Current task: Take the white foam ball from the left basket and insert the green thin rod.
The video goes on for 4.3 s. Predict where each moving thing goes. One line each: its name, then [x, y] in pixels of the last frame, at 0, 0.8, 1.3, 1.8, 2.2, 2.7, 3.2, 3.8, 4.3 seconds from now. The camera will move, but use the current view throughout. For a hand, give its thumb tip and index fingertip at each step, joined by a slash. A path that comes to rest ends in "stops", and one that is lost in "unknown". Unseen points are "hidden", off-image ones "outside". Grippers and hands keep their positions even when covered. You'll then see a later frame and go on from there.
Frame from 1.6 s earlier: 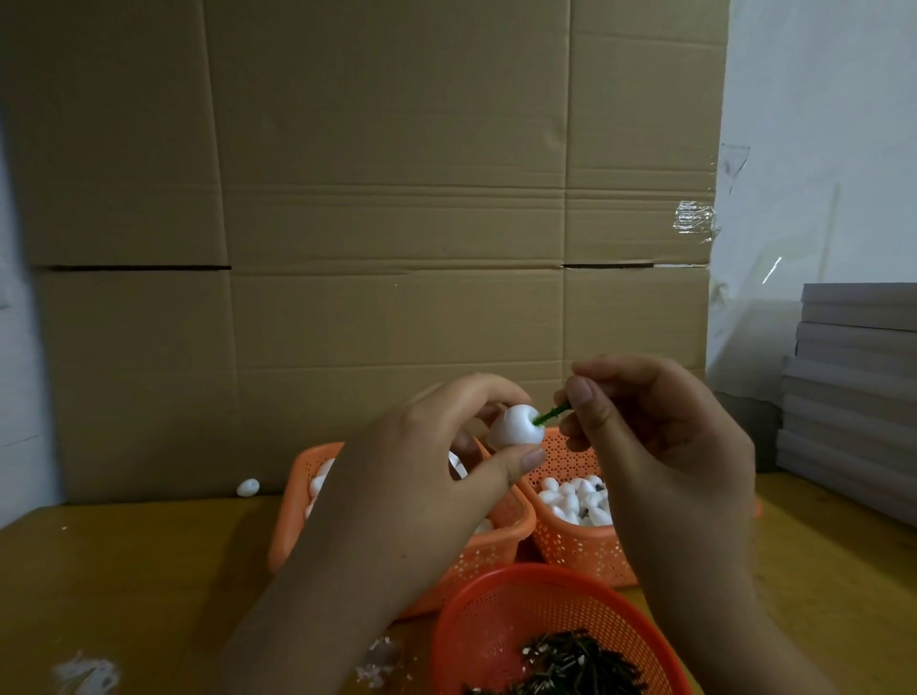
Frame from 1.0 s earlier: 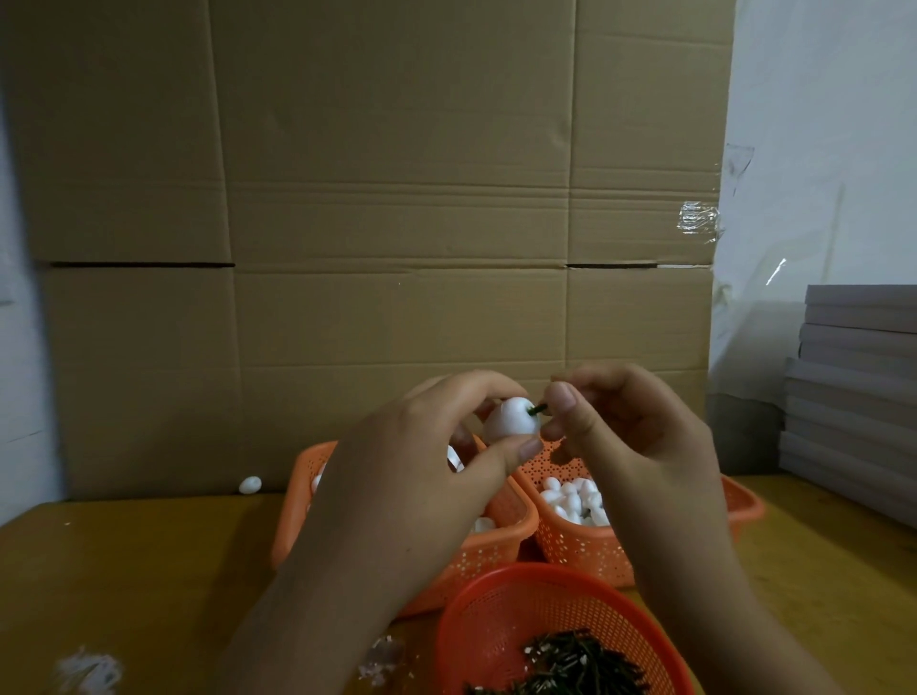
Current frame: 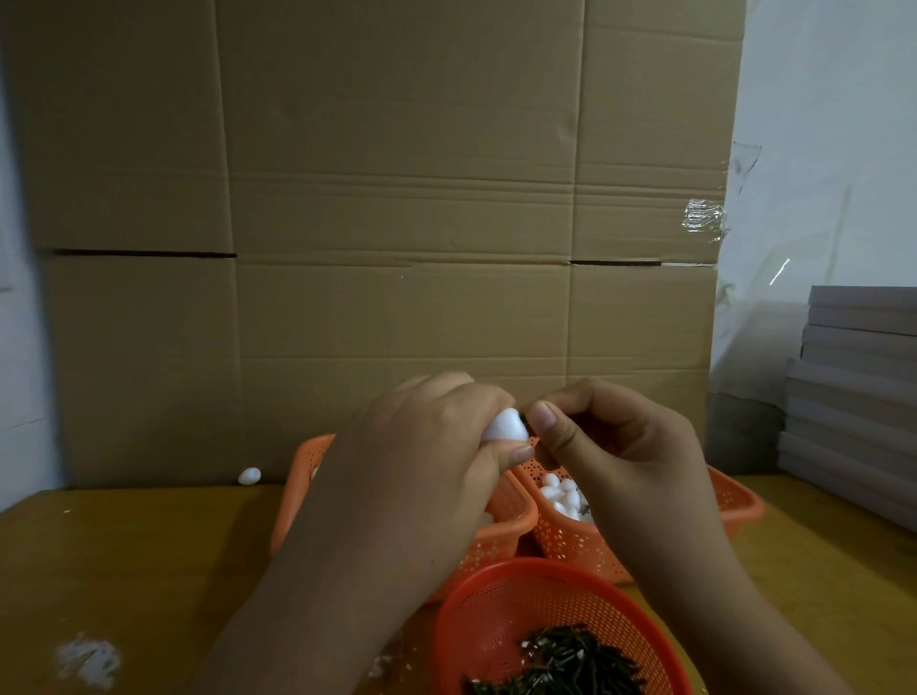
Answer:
white foam ball: [504, 427] [509, 385] [527, 388] [555, 422] [516, 395] [532, 387] [558, 440] [524, 412] [513, 403]
thin green rod: [523, 417] [547, 395] [561, 394] [588, 406] [554, 385] [567, 384] [586, 418] [560, 405] [547, 397]
left hand: [529, 440]/[516, 439] [538, 385]/[520, 374] [532, 413]/[522, 361] [581, 459]/[562, 372] [533, 392]/[546, 376] [468, 370]/[513, 361] [495, 375]/[523, 377] [535, 421]/[560, 388] [542, 434]/[544, 372]
right hand: [534, 414]/[522, 426] [563, 402]/[533, 411] [574, 387]/[549, 418] [589, 362]/[601, 454] [581, 384]/[550, 405] [584, 384]/[561, 392] [581, 378]/[598, 453] [576, 377]/[562, 436] [564, 395]/[540, 401]

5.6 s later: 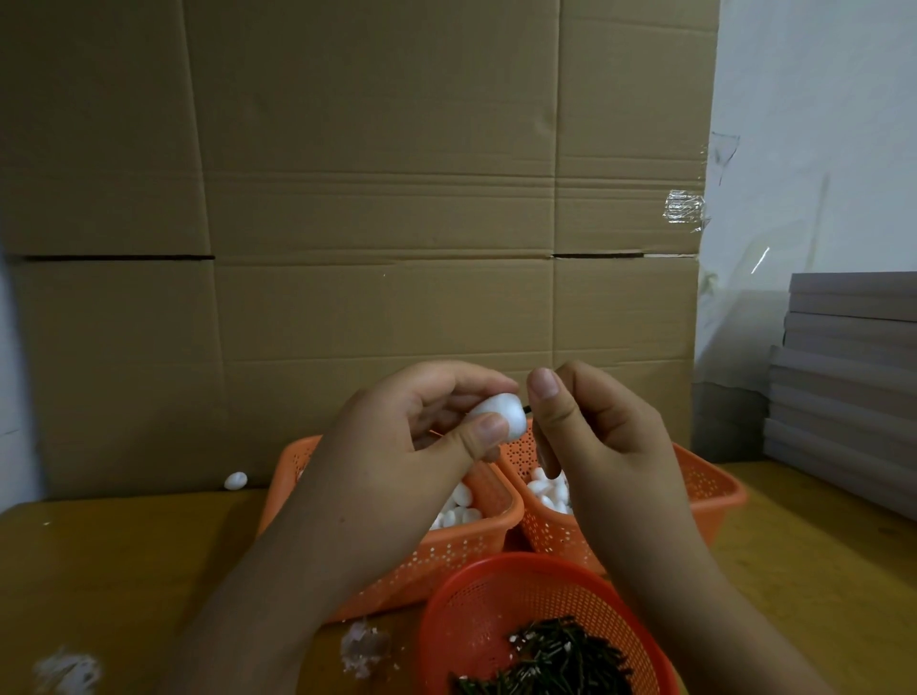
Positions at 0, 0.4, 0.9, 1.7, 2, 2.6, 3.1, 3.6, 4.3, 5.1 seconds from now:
white foam ball: hidden hidden hidden hidden hidden hidden hidden hidden [448, 454] [532, 352]
left hand: [512, 423]/[531, 395] [504, 421]/[524, 394] [499, 428]/[515, 396] [412, 367]/[437, 365] [372, 344]/[402, 342] [294, 322]/[330, 315] [359, 355]/[384, 365] [358, 355]/[382, 367] [356, 356]/[380, 369] [485, 371]/[489, 310]
right hand: [535, 380]/[537, 440] [538, 381]/[536, 440] [517, 411]/[521, 451] [558, 440]/[550, 434] [489, 493]/[474, 499] [450, 518]/[449, 475] [418, 531]/[434, 507] [422, 520]/[437, 506] [426, 467]/[431, 454] [548, 338]/[469, 336]

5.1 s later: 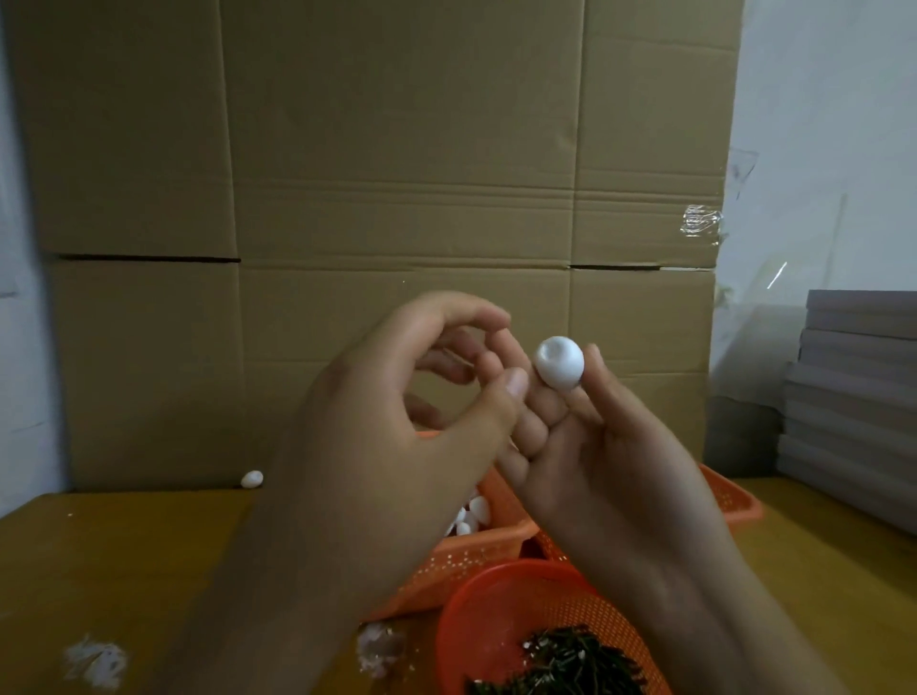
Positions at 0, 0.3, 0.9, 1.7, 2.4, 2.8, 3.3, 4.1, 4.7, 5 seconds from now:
white foam ball: [559, 363] [518, 384] [474, 386] [528, 406] [495, 403] [519, 403] [490, 403] [518, 388] [495, 392] [508, 389]
left hand: [525, 382]/[527, 323] [560, 414]/[554, 361] [462, 341]/[483, 348] [548, 436]/[573, 355] [460, 342]/[500, 383] [533, 437]/[562, 371] [481, 365]/[504, 348] [546, 389]/[553, 383] [542, 414]/[522, 377] [568, 413]/[557, 378]

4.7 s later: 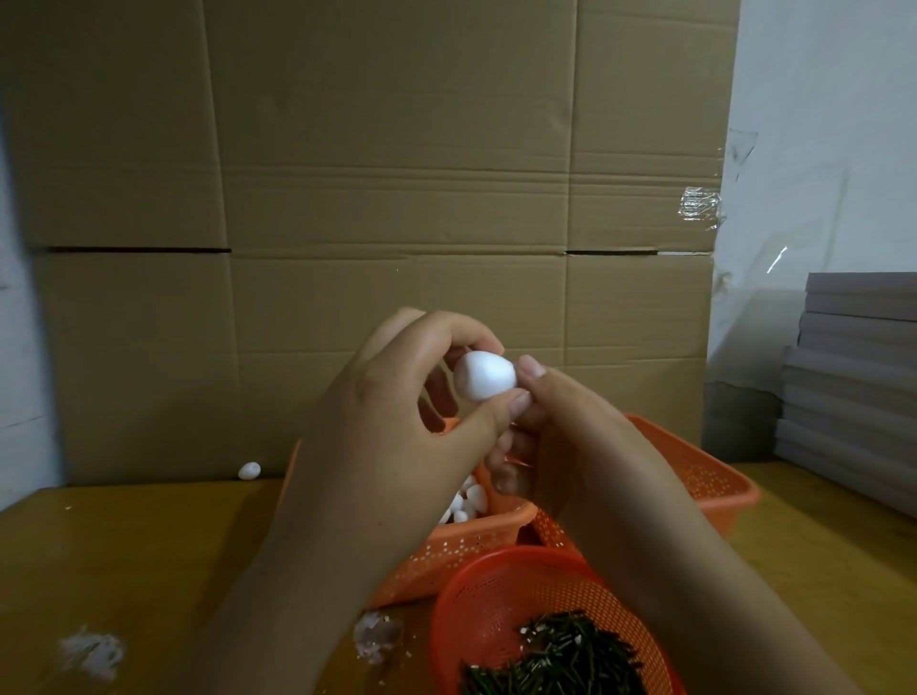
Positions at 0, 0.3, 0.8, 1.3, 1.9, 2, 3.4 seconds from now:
white foam ball: [484, 375] [496, 372] [444, 365] [455, 361] [448, 349] [449, 351] [476, 368]
thin green rod: hidden hidden hidden hidden [516, 496] [526, 479] [516, 368]
left hand: [532, 397]/[511, 360] [557, 395]/[546, 359] [478, 387]/[510, 334] [487, 368]/[475, 330] [467, 358]/[474, 323] [462, 356]/[472, 325] [497, 370]/[509, 348]
right hand: [505, 365]/[465, 398] [483, 395]/[442, 386] [500, 620]/[499, 605] [513, 648]/[501, 631] [515, 467]/[514, 473] [525, 447]/[524, 454] [524, 374]/[512, 371]

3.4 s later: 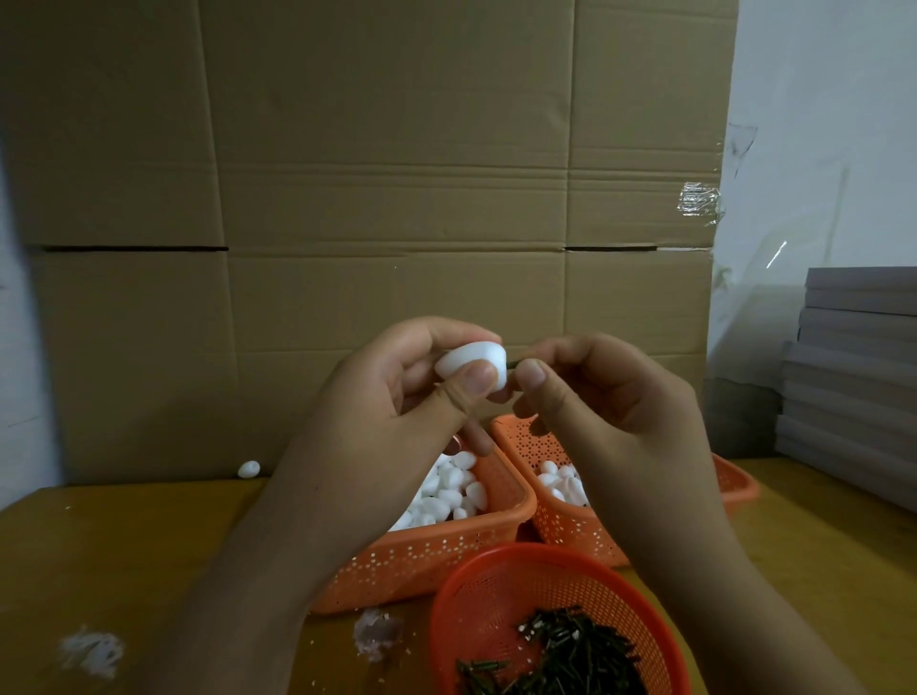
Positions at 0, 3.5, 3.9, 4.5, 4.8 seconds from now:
white foam ball: [473, 364] [521, 327] [518, 320] [523, 331] [520, 341]
thin green rod: [513, 364] [592, 334] [581, 323] [581, 333] [578, 332]
left hand: [494, 367]/[506, 344] [527, 377]/[501, 306] [523, 359]/[499, 291] [538, 384]/[522, 309] [525, 389]/[521, 319]
right hand: [520, 370]/[509, 368] [624, 319]/[596, 386] [573, 337]/[574, 333] [606, 323]/[586, 382] [608, 316]/[575, 370]

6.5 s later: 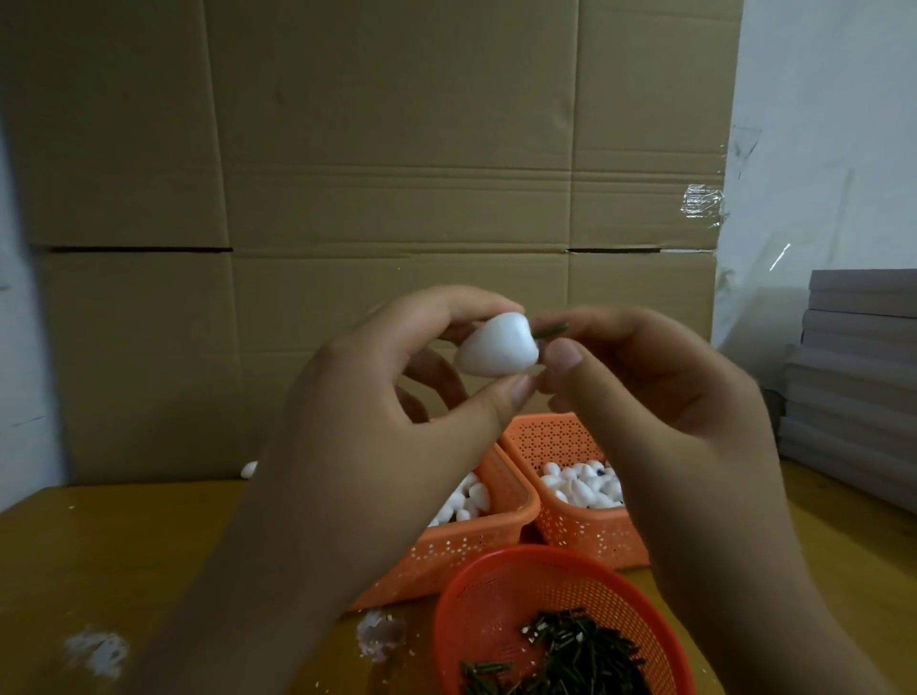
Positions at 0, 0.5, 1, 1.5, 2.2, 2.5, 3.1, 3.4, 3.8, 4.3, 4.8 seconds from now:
white foam ball: [499, 345] [516, 341] [502, 368] [489, 311] [510, 316] [512, 313] [536, 311] [542, 319] [553, 319] [570, 413] hidden
thin green rod: [550, 331] [477, 338] [509, 327] [551, 312] [556, 311] [560, 309] [551, 291] [505, 305] [495, 326] [550, 426] hidden
left hand: [541, 395]/[544, 316] [546, 392]/[550, 313] [540, 395]/[544, 338] [545, 351]/[518, 252] [550, 350]/[529, 280] [549, 349]/[532, 272] [549, 338]/[560, 275] [554, 354]/[558, 275] [542, 348]/[538, 286] [412, 292]/[427, 266] [360, 280]/[383, 255]
right hand: [551, 358]/[531, 336] [548, 354]/[513, 362] [502, 378]/[497, 351] [545, 357]/[520, 313] [543, 360]/[553, 303] [538, 364]/[542, 300] [565, 331]/[525, 284] [568, 351]/[532, 306] [594, 332]/[543, 293] [554, 413]/[554, 395] [547, 473]/[538, 458]

